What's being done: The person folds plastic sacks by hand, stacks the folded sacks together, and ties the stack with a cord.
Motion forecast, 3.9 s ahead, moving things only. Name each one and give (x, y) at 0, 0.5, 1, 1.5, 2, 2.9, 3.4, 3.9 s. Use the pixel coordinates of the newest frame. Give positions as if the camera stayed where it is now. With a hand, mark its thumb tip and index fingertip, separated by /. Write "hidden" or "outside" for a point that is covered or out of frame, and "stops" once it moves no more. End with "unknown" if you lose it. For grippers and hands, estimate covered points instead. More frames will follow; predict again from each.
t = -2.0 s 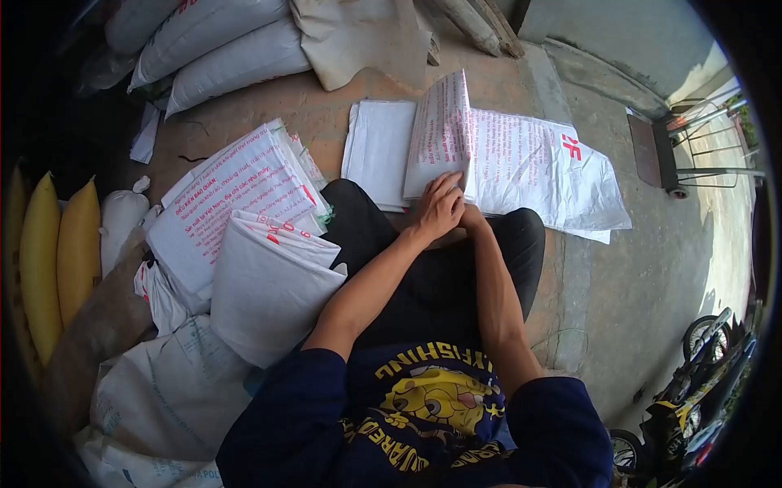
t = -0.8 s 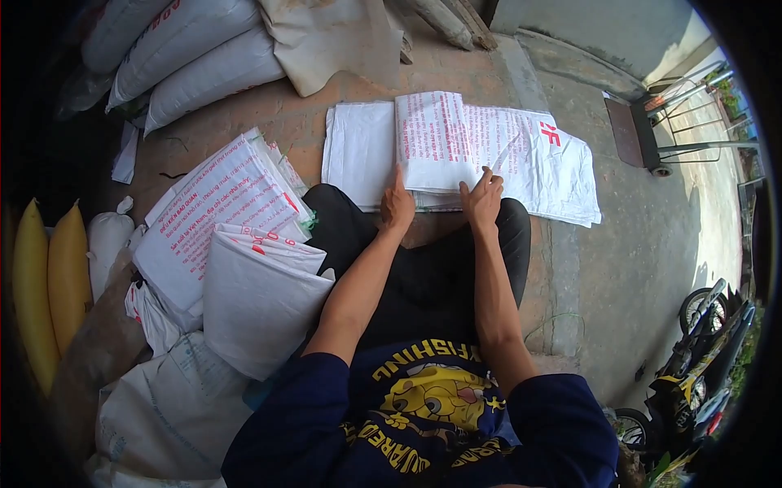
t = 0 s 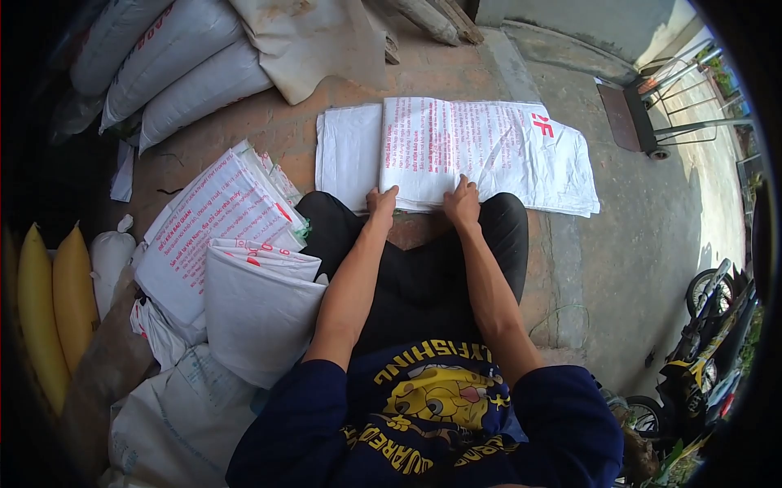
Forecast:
white woven sack with red print and green thread: (458, 152) (462, 145) (453, 150) (441, 144) (453, 147) (442, 148) (441, 137) (444, 148)
left hand: (396, 185)/(388, 187) (397, 173)/(389, 171) (412, 171)/(405, 158) (436, 201)/(435, 169) (413, 210)/(396, 173) (386, 176)/(383, 179) (417, 166)/(405, 152) (442, 204)/(445, 184)
right hand: (447, 193)/(461, 181) (430, 189)/(445, 169) (406, 219)/(397, 197) (475, 163)/(466, 169) (464, 184)/(478, 165) (442, 183)/(445, 171) (419, 197)/(408, 171) (485, 158)/(468, 159)

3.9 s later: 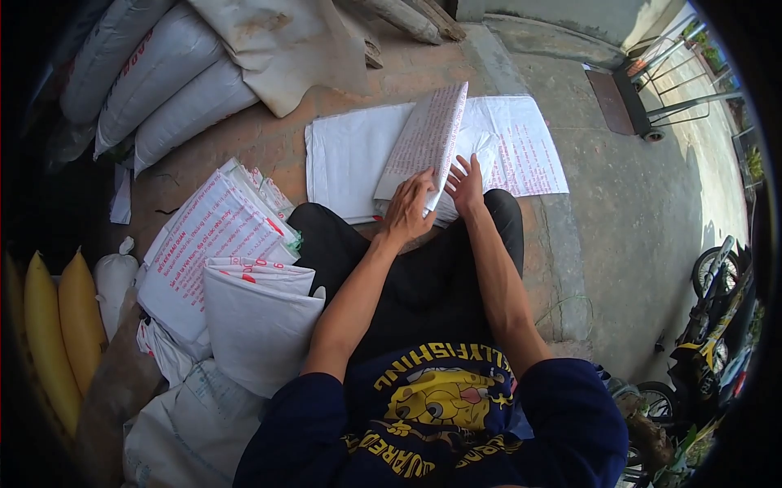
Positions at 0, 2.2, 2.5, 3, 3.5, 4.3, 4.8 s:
white woven sack with red print and green thread: (428, 149) (381, 129) (314, 116) (184, 387) (213, 351) (268, 340) (268, 340)
left hand: (430, 206)/(431, 186) (383, 220)/(361, 205) (315, 309)/(278, 258) (289, 401)/(240, 414) (250, 341)/(205, 337) (354, 171)/(329, 160) (345, 184)/(313, 175)
right hand: (472, 156)/(457, 157) (492, 246)/(464, 241) (377, 116)/(365, 102) (218, 315)/(194, 304) (217, 313)/(212, 309) (395, 235)/(389, 222) (398, 228)/(392, 209)

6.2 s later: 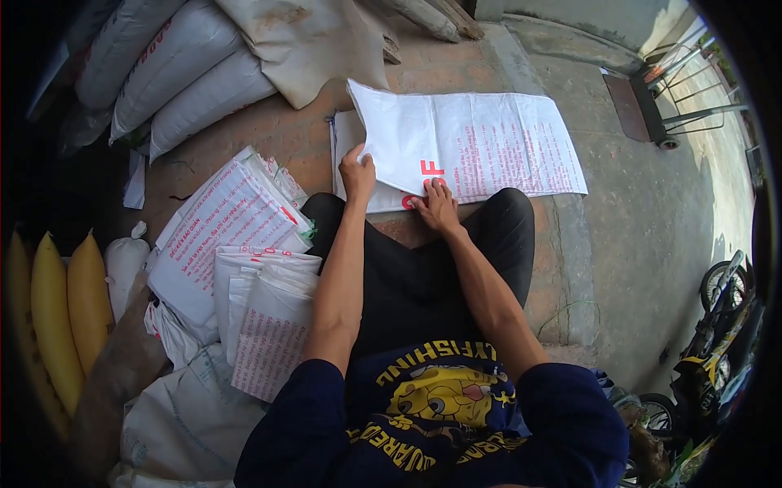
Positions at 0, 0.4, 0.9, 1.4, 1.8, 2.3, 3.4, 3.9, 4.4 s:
left hand: (370, 154)/(363, 144) (454, 171)/(453, 153) (409, 180)/(393, 153) (422, 198)/(420, 165) (433, 206)/(423, 177) (413, 187)/(399, 175) (428, 180)/(425, 153) (457, 197)/(456, 171) (458, 191)/(446, 167)
right hand: (414, 200)/(428, 182) (408, 200)/(416, 183) (404, 207)/(403, 186) (430, 174)/(445, 157) (443, 186)/(456, 167) (429, 190)/(443, 177) (430, 172)/(421, 167) (455, 125)/(435, 133) (436, 119)/(439, 125)

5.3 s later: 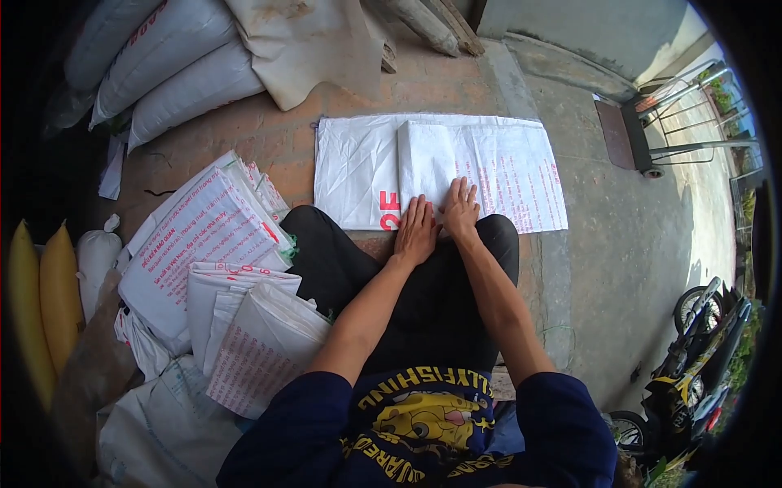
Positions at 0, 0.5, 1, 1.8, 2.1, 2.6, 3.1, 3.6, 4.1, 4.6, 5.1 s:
white woven sack with red print and red stripe: (464, 171) (465, 175) (467, 174) (454, 181) (453, 177) (453, 179) (450, 178) (449, 178) (449, 178) (468, 180) (455, 179)
left hand: (437, 225)/(428, 202) (426, 224)/(410, 200) (413, 209)/(403, 204) (423, 204)/(424, 187) (428, 226)/(429, 205) (391, 214)/(371, 198) (405, 218)/(380, 202) unknown
right hand: (443, 209)/(457, 179) (432, 224)/(446, 201) (418, 218)/(438, 194) (428, 189)/(410, 188) (431, 196)/(437, 190) (431, 208)/(438, 198) (410, 221)/(429, 198) unknown

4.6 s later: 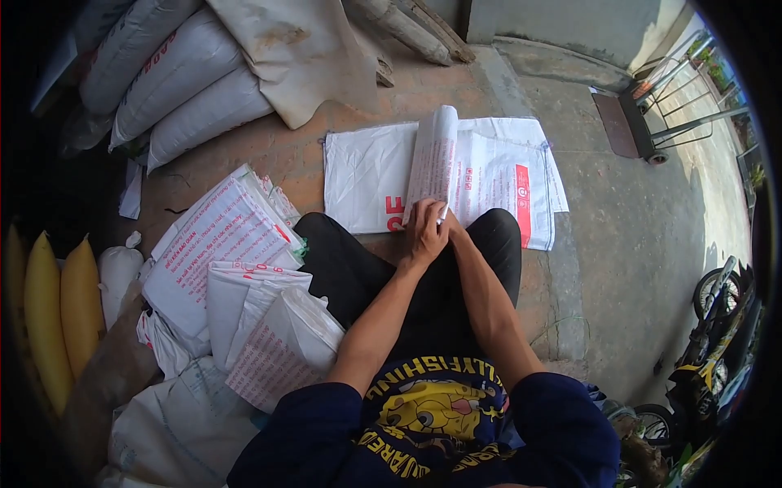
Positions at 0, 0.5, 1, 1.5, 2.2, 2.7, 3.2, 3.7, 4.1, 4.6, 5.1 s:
white woven sack with red print and red stripe: (464, 177) (452, 178) (452, 176) (453, 177) (454, 178) (453, 173) (449, 169) (453, 177) (437, 179) stops
left hand: (440, 214)/(438, 203) (432, 227)/(434, 205) (433, 236)/(438, 208) (434, 234)/(436, 209) (399, 212)/(386, 205) (420, 200)/(412, 185) (429, 215)/(426, 191) (427, 227)/(409, 201) (386, 207)/(391, 207) (367, 208)/(392, 202) (370, 206)/(393, 199)
right hand: (422, 204)/(418, 211) (436, 190)/(433, 191) (446, 195)/(459, 186) (437, 206)/(453, 189) (423, 206)/(445, 192) (423, 196)/(431, 188) (448, 180)/(421, 185) (442, 206)/(470, 194) (429, 213)/(449, 196) (411, 244)/(429, 199) (422, 240)/(427, 200)

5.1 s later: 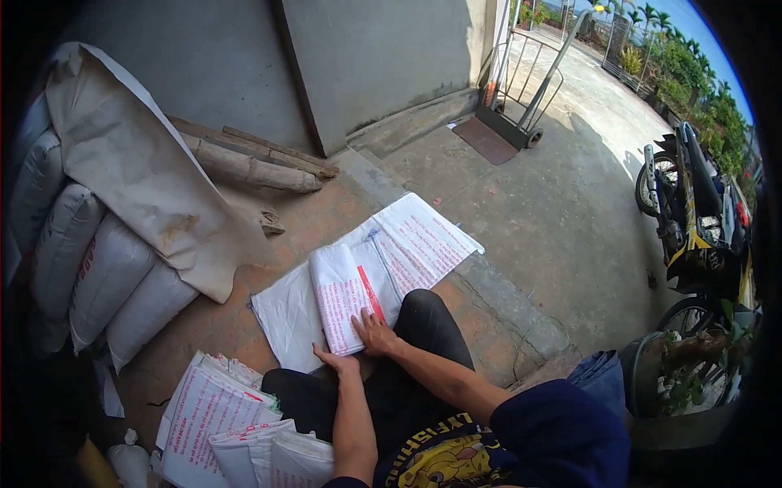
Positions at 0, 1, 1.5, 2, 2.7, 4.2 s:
white woven sack with red print and red stripe: (348, 293) (333, 293) (335, 287) (358, 293) (353, 299) (205, 453)
left hand: (311, 344)/(328, 328) (324, 329)/(313, 328) (331, 324)/(323, 318) (340, 327)/(338, 328) (350, 328)/(348, 323) outside
right hand: (367, 349)/(352, 316) (353, 350)/(339, 318) (355, 326)/(341, 317) (366, 297)/(380, 279) (360, 308)/(379, 281) (238, 417)/(232, 407)

